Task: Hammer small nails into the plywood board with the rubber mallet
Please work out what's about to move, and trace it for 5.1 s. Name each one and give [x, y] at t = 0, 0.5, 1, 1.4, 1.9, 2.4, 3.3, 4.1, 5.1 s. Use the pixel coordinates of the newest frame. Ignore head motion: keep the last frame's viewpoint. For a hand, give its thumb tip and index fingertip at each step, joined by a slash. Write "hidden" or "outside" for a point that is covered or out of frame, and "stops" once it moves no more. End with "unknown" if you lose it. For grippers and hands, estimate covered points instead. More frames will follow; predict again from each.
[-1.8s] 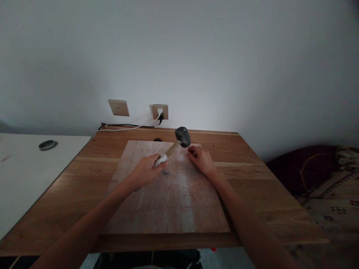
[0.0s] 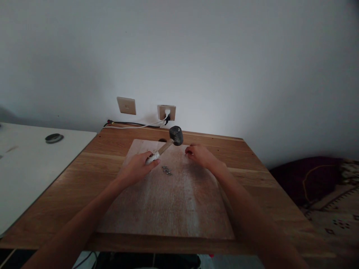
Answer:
rubber mallet with black head and white grip: [160, 152] [162, 154] [172, 157] [159, 151] [154, 150] [159, 153] [156, 151] [146, 147] [146, 148]
left hand: [158, 160]/[152, 164] [161, 163]/[155, 166] [167, 166]/[163, 166] [158, 158]/[153, 162] [153, 157]/[148, 162] [156, 162]/[151, 164] [153, 159]/[149, 162] [144, 155]/[140, 159] [145, 157]/[139, 161]
right hand: [190, 153]/[186, 156] [185, 154]/[185, 156] [193, 153]/[194, 149] [172, 176]/[166, 174] [183, 152]/[179, 152] [179, 153]/[178, 153] [170, 177]/[166, 176] [173, 152]/[172, 154] [170, 175]/[165, 177]

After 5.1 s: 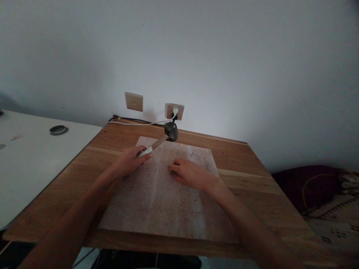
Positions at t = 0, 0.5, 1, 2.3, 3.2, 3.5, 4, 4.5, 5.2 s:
rubber mallet with black head and white grip: [154, 146] [147, 143] [150, 146] [143, 144] [141, 152] [141, 152] [147, 155] [136, 148] [133, 152]
left hand: [152, 155]/[146, 159] [146, 151]/[142, 156] [149, 154]/[144, 157] [143, 153]/[137, 158] [141, 160]/[135, 166] [141, 161]/[134, 167] [144, 163]/[139, 168] [136, 156]/[130, 164] [131, 161]/[127, 168]
right hand: [176, 175]/[171, 176] [175, 149]/[170, 149] [174, 151]/[171, 153] [170, 155]/[166, 155] [168, 149]/[163, 149] [166, 150]/[164, 151] [179, 158]/[179, 158] [175, 157]/[172, 158] [160, 148]/[161, 150]

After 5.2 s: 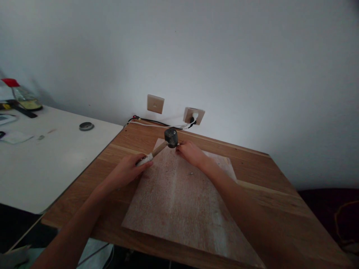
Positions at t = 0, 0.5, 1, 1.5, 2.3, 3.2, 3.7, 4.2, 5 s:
rubber mallet with black head and white grip: [154, 153] [159, 155] [155, 151] [143, 154] [153, 156] [208, 185] stops
plywood board: [192, 197] [192, 197] [192, 197] [192, 197] [192, 197] [196, 193] [214, 196] [249, 199] [230, 188]
left hand: [153, 163]/[146, 168] [158, 164]/[151, 168] [155, 159]/[149, 164] [143, 162]/[136, 169] [151, 165]/[146, 169] [154, 199]/[157, 189] [172, 210]/[171, 197] [215, 218]/[215, 197] [195, 211]/[208, 191]
right hand: [177, 151]/[177, 153] [189, 153]/[186, 148] [190, 165]/[186, 166] [173, 150]/[172, 154] [188, 155]/[185, 143] [231, 221]/[228, 200] [254, 213]/[247, 204] [289, 215]/[280, 208] [284, 240]/[273, 225]

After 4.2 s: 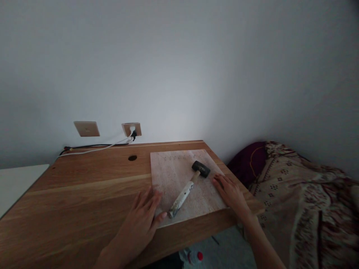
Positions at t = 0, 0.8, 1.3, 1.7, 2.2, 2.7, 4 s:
plywood board: [188, 183] [177, 180] [155, 185] [157, 188] stops
left hand: [162, 213]/[163, 194] [144, 218]/[152, 193] [118, 200]/[121, 188] [139, 140]/[139, 138] [136, 157]/[138, 156] [134, 161]/[139, 159] [136, 162]/[142, 162]
right hand: [214, 180]/[211, 178] [217, 200]/[212, 193] [192, 185]/[191, 179] [166, 138]/[168, 135] [165, 141]/[167, 142] [161, 146]/[163, 146] [157, 152]/[158, 147]

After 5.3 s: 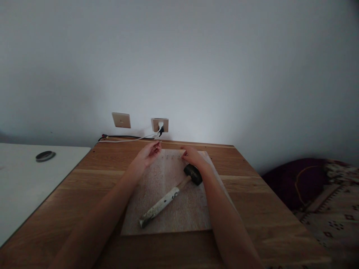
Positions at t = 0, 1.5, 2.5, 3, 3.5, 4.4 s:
bunch of small metal nails: [172, 158] hidden hidden hidden [163, 153] hidden
left hand: [160, 142]/[157, 144] [165, 157]/[169, 156] [163, 147]/[158, 149] unknown
right hand: [184, 157]/[179, 148] [175, 156]/[172, 156] [175, 155]/[171, 156] [174, 154]/[171, 156] [170, 148]/[167, 147] [165, 154]/[160, 153]

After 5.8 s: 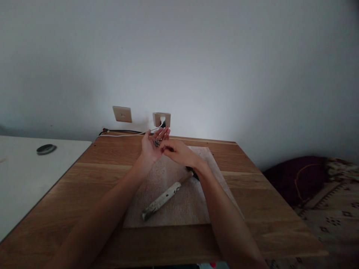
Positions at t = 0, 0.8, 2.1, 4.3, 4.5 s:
bunch of small metal nails: [157, 143] [155, 142] [155, 142] [170, 151] [169, 151]
left hand: [152, 131]/[161, 127] [149, 131]/[159, 127] [150, 131]/[158, 127] [171, 144]/[175, 140] [170, 146]/[174, 142]
right hand: [164, 152]/[155, 154] [165, 153]/[155, 156] [167, 153]/[157, 157] [173, 143]/[169, 143] [195, 140]/[193, 140]

